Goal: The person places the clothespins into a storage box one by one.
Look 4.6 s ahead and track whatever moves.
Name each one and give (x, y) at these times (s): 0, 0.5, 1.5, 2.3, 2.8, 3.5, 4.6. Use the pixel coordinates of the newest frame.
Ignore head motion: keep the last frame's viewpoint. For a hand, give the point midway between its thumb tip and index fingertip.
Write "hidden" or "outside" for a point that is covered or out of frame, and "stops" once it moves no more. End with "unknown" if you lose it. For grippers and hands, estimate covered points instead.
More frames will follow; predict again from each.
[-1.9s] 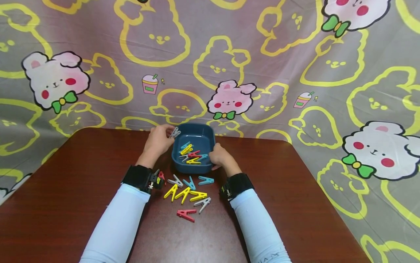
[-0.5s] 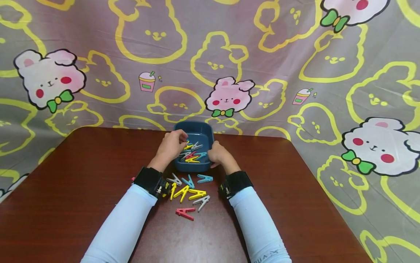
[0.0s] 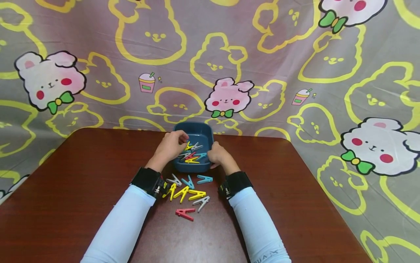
red clothespin: hidden hidden (141, 183) (142, 182) (143, 181) (168, 159) (188, 144)
left hand: (187, 141) (180, 141) (141, 183) (144, 187) (144, 185) (169, 161) (185, 146)

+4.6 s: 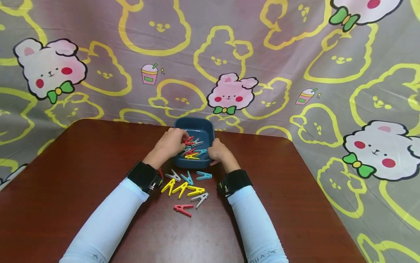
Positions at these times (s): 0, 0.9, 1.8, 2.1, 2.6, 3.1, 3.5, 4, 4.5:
blue clothespin: (134, 197) (134, 197) (134, 197) (134, 197) (131, 199) (130, 192) (130, 191) (136, 178) hidden
left hand: (186, 142) (190, 142) (151, 170) (141, 190) (138, 193) (138, 189) (139, 187) (151, 176) (185, 145)

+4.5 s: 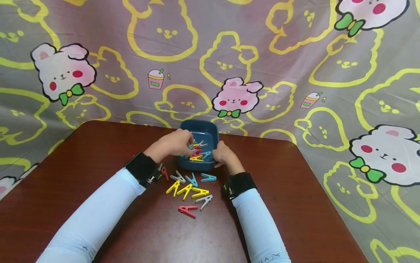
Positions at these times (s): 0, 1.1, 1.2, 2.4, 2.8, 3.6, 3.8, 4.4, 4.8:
gray clothespin: (159, 173) (159, 173) (159, 173) (159, 173) (159, 173) (157, 167) (162, 164) (162, 162) (163, 161)
left hand: (192, 150) (200, 155) (201, 153) (161, 159) (158, 165) stops

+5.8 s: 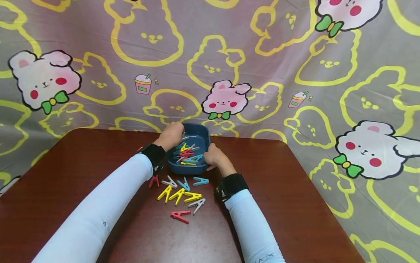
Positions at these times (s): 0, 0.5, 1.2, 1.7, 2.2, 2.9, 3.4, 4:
left hand: (181, 138) (182, 142) (186, 135) (172, 133) (158, 152) (157, 173) (156, 183) (155, 176)

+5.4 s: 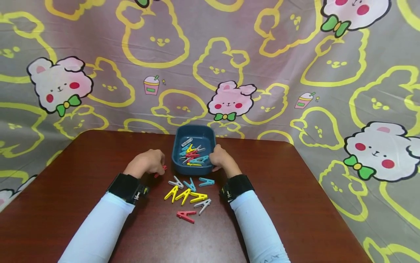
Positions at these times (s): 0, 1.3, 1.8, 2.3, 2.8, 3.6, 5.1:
red clothespin: (163, 168) (197, 139) (196, 145) stops
left hand: (160, 170) (196, 141) (196, 136) (187, 130) (178, 147) stops
right hand: (214, 149) (215, 149) (214, 149) (215, 149) (215, 149) (214, 150) (206, 192)

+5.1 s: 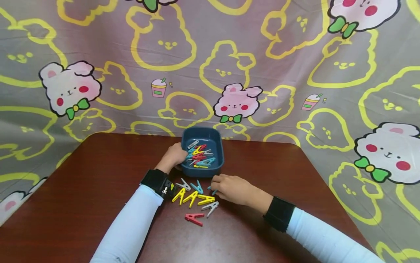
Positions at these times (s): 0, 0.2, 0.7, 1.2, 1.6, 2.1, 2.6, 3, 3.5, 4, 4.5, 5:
blue clothespin: (213, 190) (213, 190) (216, 190) (216, 189) (215, 188) (211, 141) (209, 140) (208, 147) stops
right hand: (213, 194) (213, 194) (215, 194) (214, 192) (212, 191) (208, 144) (208, 140) (208, 146) (208, 147) (207, 143) (206, 144) (201, 181)

